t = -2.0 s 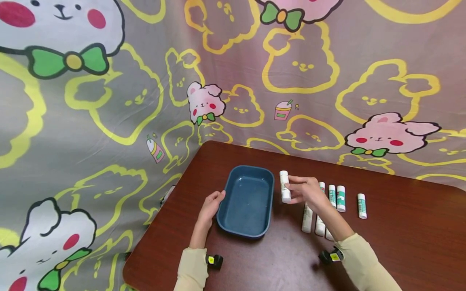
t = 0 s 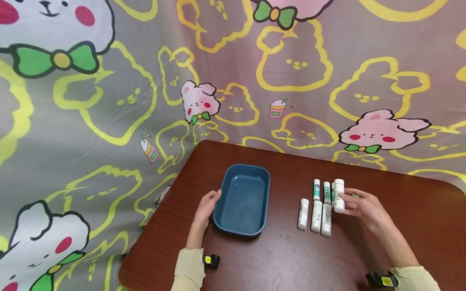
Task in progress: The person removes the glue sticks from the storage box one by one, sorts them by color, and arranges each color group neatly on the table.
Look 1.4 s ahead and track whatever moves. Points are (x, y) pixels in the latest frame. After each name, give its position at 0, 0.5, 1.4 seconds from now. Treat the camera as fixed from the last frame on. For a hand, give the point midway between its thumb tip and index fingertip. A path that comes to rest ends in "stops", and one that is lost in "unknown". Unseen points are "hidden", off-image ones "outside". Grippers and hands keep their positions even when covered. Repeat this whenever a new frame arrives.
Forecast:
white glue stick: (339, 196) (345, 204) (351, 220)
right hand: (341, 193) (346, 202) (353, 217)

